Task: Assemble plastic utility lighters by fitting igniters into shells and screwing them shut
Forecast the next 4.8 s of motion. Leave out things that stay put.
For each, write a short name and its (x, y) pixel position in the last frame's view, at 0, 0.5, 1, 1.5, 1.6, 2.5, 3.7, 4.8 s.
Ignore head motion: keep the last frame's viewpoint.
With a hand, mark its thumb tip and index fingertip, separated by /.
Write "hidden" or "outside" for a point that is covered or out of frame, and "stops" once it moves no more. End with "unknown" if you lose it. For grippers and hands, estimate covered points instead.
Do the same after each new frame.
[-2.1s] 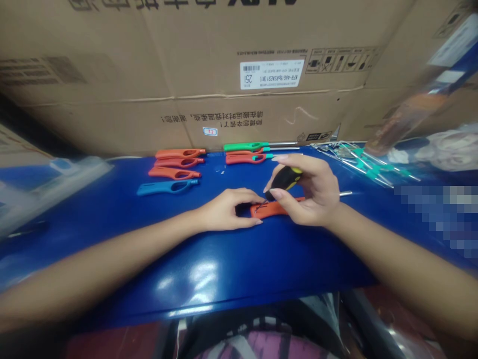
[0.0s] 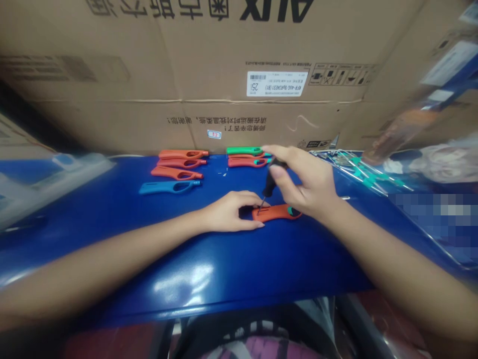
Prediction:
black and yellow screwdriver: (270, 182) (264, 179) (278, 181) (277, 178) (275, 178) (269, 176) (274, 185) (283, 181)
right hand: (267, 174)/(257, 154) (273, 176)/(251, 161) (266, 183)/(260, 165) (277, 176)/(256, 163) (277, 173)/(251, 162) (265, 179)/(255, 162) (269, 189)/(250, 169) (282, 182)/(265, 167)

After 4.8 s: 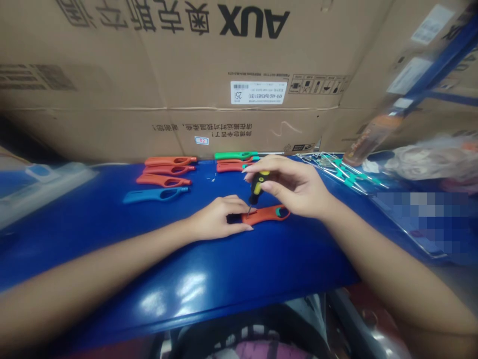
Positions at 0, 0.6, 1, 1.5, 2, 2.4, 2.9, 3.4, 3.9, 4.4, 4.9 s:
black and yellow screwdriver: (257, 186) (258, 184) (271, 174) (329, 148) (317, 165) hidden hidden hidden (325, 176) stops
orange utility lighter: (267, 214) (267, 214) (266, 212) (260, 207) (240, 162) stops
blue lighter shell body: (155, 195) (155, 195) (155, 195) (155, 195) (155, 195) (155, 195) (155, 195) (155, 197) (258, 211) (260, 199) (260, 198)
left hand: (252, 231)/(259, 213) (251, 228)/(260, 212) (248, 226)/(256, 211) (245, 213)/(247, 210) (232, 165)/(230, 166) (235, 163)/(233, 163) (212, 173)/(212, 168) (164, 202)/(164, 192) (254, 217)/(259, 206) (251, 208)/(254, 194) (249, 208)/(253, 193)
right hand: (262, 187)/(245, 173) (256, 188)/(242, 173) (260, 179)/(250, 160) (315, 153)/(316, 145) (323, 183)/(307, 171) (314, 182)/(303, 171) (307, 180)/(303, 172) (292, 181)/(287, 180) (268, 212)/(262, 194) (269, 208)/(275, 203) (272, 206)/(274, 202)

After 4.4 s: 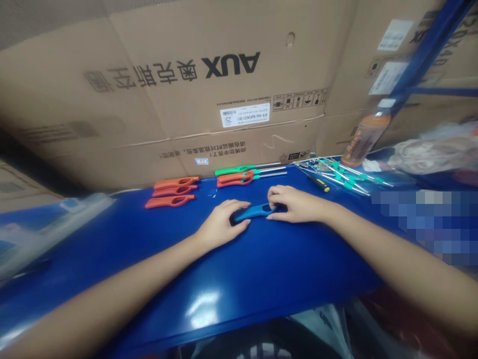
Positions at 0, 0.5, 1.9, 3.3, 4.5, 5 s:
blue lighter shell body: (254, 211) (254, 211) (263, 214) (258, 220) stops
blue lighter shell cover half: hidden hidden (240, 211) (254, 206) (250, 205) (250, 205)
metal igniter tube with wires: hidden hidden hidden hidden (330, 167) (297, 167)
left hand: (249, 221)/(252, 206) (248, 221)/(250, 205) (245, 217)/(247, 200) (251, 223)/(255, 212) (255, 228)/(258, 216) (252, 226)/(254, 217)
right hand: (267, 219)/(273, 213) (270, 216)/(272, 212) (273, 198)/(283, 208) (270, 213)/(266, 214) (325, 171)/(328, 173) (293, 175)/(300, 172)

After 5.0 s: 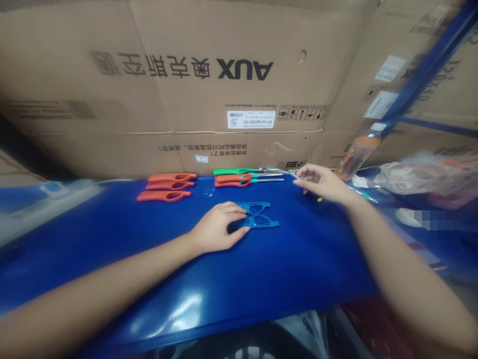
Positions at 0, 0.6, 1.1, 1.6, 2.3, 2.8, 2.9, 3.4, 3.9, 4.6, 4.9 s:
metal igniter tube with wires: (296, 176) (273, 210) (275, 210) (275, 219) (276, 209) (277, 211) (277, 213) (281, 219) (281, 220) (278, 218) (277, 220)
left hand: (248, 228)/(250, 219) (243, 213)/(246, 209) (238, 199)/(241, 208) (241, 202)/(240, 211) (242, 208)/(244, 210) (243, 213)/(246, 213) (243, 212)/(246, 211) (247, 221)/(251, 216) stops
right hand: (292, 183)/(298, 180) (270, 211)/(270, 214) (272, 213)/(272, 216) (274, 223)/(272, 223) (275, 211)/(276, 211) (276, 215)/(277, 212) (277, 216)/(277, 213) (281, 222)/(278, 221) (282, 222)/(279, 223) (279, 217)/(275, 219) (276, 220)/(269, 220)

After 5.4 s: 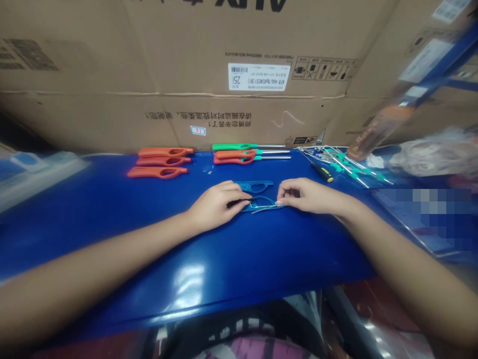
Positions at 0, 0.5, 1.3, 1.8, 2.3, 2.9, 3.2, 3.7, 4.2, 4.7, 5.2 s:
blue lighter shell body: (255, 205) (256, 206) (256, 207) (258, 212) stops
metal igniter tube with wires: (281, 203) (282, 204) (274, 205) (278, 208) (273, 209) (276, 210) (276, 210) (274, 211) stops
left hand: (249, 203)/(254, 200) (249, 203)/(255, 200) (250, 204)/(255, 201) (252, 215)/(261, 209) (252, 212)/(260, 206) (251, 213)/(258, 209) (254, 221)/(258, 209) (256, 219)/(261, 210) (254, 217)/(261, 209) (255, 215)/(260, 209) (257, 214)/(261, 207)
right hand: (275, 204)/(280, 204) (279, 202)/(281, 199) (269, 201)/(270, 199) (276, 213)/(272, 210) (273, 209)/(271, 211) (271, 216)/(268, 213) (271, 216)/(268, 215) (274, 215)/(271, 217) (272, 214)/(274, 215) (273, 216)/(270, 213) (274, 210)/(272, 216)

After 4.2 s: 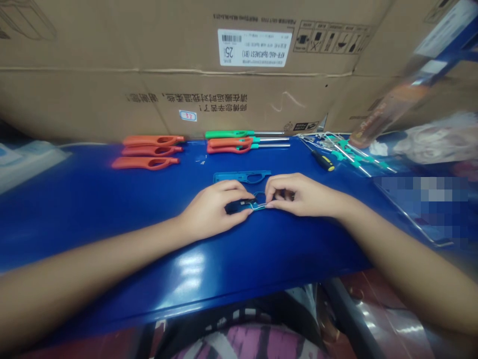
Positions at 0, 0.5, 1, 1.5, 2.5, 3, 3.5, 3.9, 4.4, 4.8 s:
left hand: (250, 209)/(257, 201) (251, 208)/(256, 201) (254, 207)/(257, 199) (252, 208)/(259, 201) (250, 204)/(259, 202) (252, 205)/(253, 204) (250, 206)/(259, 205) (253, 207)/(258, 206) (258, 215)/(259, 205) (257, 217)/(261, 202)

